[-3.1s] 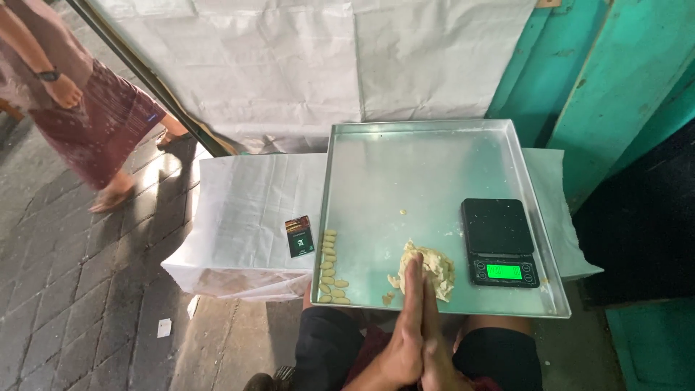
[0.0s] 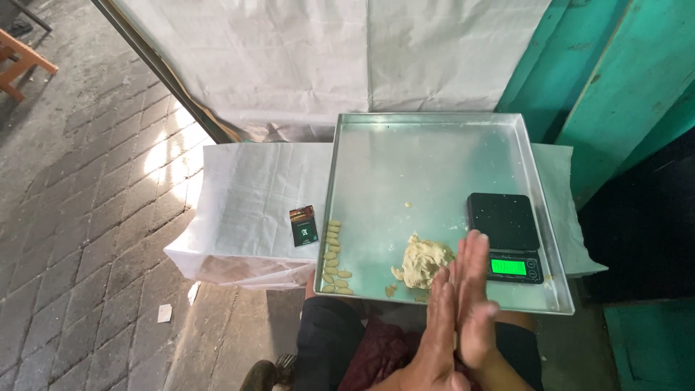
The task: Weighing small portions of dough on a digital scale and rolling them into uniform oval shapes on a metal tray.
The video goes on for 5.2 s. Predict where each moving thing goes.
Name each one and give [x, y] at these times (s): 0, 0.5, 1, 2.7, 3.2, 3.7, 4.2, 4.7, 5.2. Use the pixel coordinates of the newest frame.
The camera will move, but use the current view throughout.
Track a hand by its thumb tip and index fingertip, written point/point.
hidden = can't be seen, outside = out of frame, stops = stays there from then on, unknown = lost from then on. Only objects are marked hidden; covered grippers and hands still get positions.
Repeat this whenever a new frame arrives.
small rolled dough piece: hidden hidden hidden hidden [421, 324] [410, 320] [388, 316] [368, 312] [417, 280]
left hand: [454, 378]/[444, 284] [458, 378]/[445, 278] [444, 347]/[429, 260] [410, 287]/[442, 282] [421, 321]/[424, 287] [411, 319]/[408, 288] [384, 336]/[391, 296] [361, 318]/[368, 309] [348, 312]/[358, 313]

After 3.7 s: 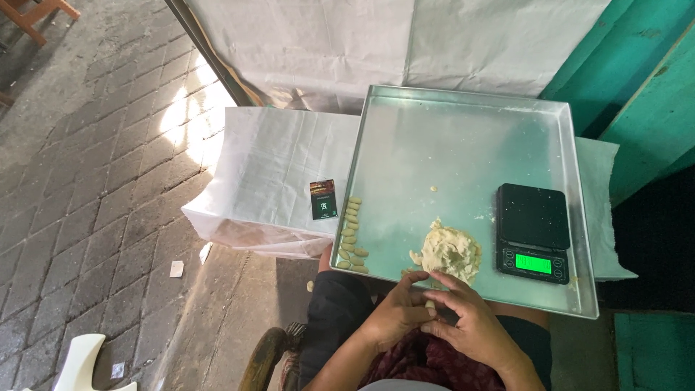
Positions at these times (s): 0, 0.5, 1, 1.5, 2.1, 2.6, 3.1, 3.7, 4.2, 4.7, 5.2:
small rolled dough piece: [431, 308] [409, 302] [388, 297] [441, 269] [476, 278] [463, 280] hidden hidden hidden hidden hidden
small dough portion: hidden hidden hidden hidden hidden hidden hidden [480, 270] [517, 274] [481, 270] [485, 257]
left hand: [434, 308]/[431, 276] [404, 323]/[412, 282] [380, 301]/[386, 292] [366, 293]/[374, 295] [368, 289]/[375, 294] [373, 293]/[379, 298] [459, 282]/[467, 264] [454, 269]/[462, 256] [456, 269]/[460, 258] [487, 275]/[490, 269] [474, 274]/[453, 250]
right hand: [426, 324]/[419, 294] [404, 329]/[398, 327] [390, 297]/[390, 298] [439, 271]/[439, 261] [476, 279]/[477, 269] [462, 279]/[472, 262] [453, 272]/[466, 268] [471, 272]/[473, 265] [513, 271]/[523, 264] [492, 278]/[495, 263] [494, 265]/[493, 257]

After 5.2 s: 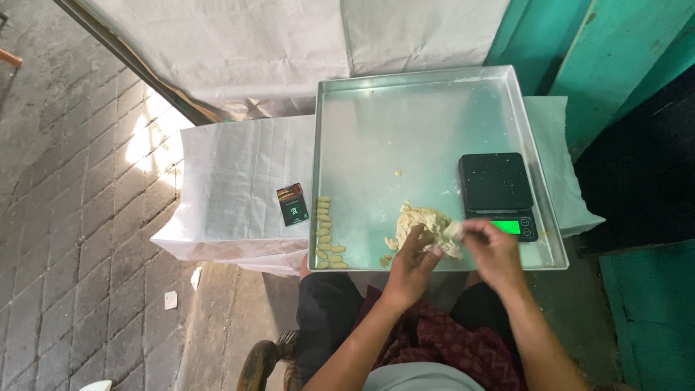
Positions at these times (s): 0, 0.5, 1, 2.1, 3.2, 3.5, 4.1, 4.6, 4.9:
small dough portion: [454, 230] [500, 185] [500, 185] [500, 185] [500, 185] [500, 185] [499, 184] [496, 182] [450, 229]
left hand: [439, 249]/[421, 229] [332, 271]/[331, 259] [300, 268]/[308, 280] [309, 261]/[313, 261] [309, 262]/[313, 262] [309, 262]/[313, 261] [297, 268]/[306, 272] [307, 273]/[311, 270] [412, 257]/[411, 241]
right hand: [461, 236]/[459, 229] [517, 189]/[518, 177] [547, 284]/[544, 280] [548, 277]/[536, 271] [548, 275]/[537, 270] [554, 275]/[547, 271] [497, 187]/[511, 183] [501, 189]/[499, 188] [460, 236]/[458, 234]

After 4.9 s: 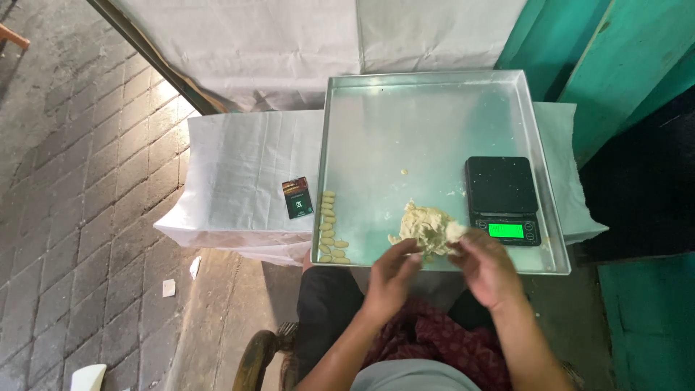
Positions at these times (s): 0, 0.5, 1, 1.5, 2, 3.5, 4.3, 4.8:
small dough portion: [455, 231] [438, 263] [458, 272] [480, 193] [480, 193] [478, 194] [413, 269] hidden
left hand: [415, 257]/[415, 241] [435, 270]/[432, 247] [413, 250]/[413, 243] [401, 256]/[398, 248] [410, 237]/[421, 225] [331, 278]/[334, 274] [406, 266]/[421, 265] [401, 262]/[419, 260]
right hand: [464, 239]/[462, 237] [437, 271]/[434, 252] [457, 277]/[452, 267] [497, 197]/[500, 184] [547, 248]/[554, 236] [483, 199]/[482, 194] [415, 277]/[409, 265] [413, 271]/[410, 262]

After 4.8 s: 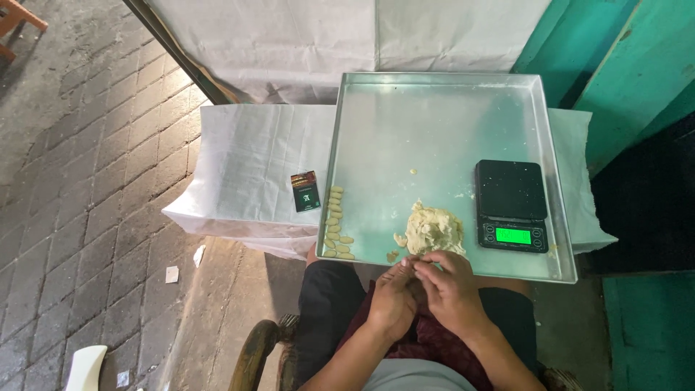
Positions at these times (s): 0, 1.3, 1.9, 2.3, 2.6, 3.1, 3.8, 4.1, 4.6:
left hand: [407, 260]/[426, 259] [438, 316]/[439, 244] [431, 328]/[432, 230] [436, 320]/[435, 236] [452, 340]/[443, 251] [434, 331]/[431, 239] [426, 299]/[431, 227] [411, 255]/[432, 225] [397, 223]/[432, 233]
right hand: [419, 269]/[417, 260] [456, 278]/[455, 214] [448, 327]/[438, 259] [470, 326]/[460, 247] [498, 303]/[481, 215] [477, 309]/[475, 221] [430, 276]/[441, 219] [420, 271]/[434, 219] [416, 293]/[407, 258]

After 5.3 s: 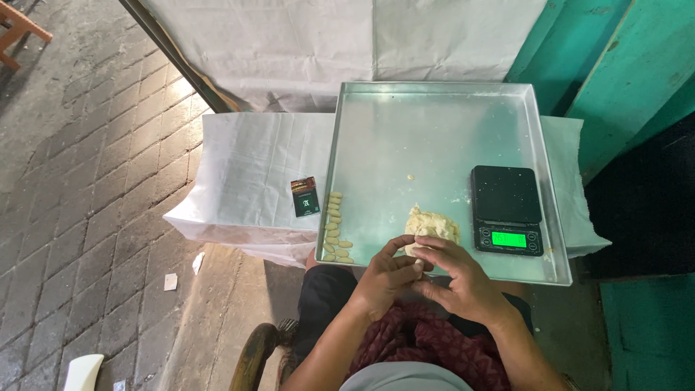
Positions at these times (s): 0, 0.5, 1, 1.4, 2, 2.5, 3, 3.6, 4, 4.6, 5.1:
small dough portion: [417, 261] [379, 246] [352, 236] [347, 242] [347, 236] stops
small torn dough portion: hidden hidden hidden hidden hidden hidden hidden [459, 253] [487, 253] [464, 248] [462, 255]
left hand: [419, 267]/[417, 240] [393, 281]/[387, 259] [364, 296]/[363, 282] [366, 291]/[364, 278] [398, 259]/[395, 244] [431, 235]/[429, 223] [434, 229]/[427, 221] [436, 227]/[425, 219] [435, 229]/[424, 220] [457, 253]/[456, 245] [452, 260]/[451, 253]
right hand: [418, 285]/[411, 255] [400, 295]/[392, 281] [356, 238]/[357, 235] [351, 235]/[351, 235] [444, 249]/[450, 239] [432, 240]/[454, 237] [439, 242]/[453, 239] [454, 259]/[458, 253] [485, 259]/[488, 253] [470, 255]/[479, 242] [459, 266]/[464, 251]

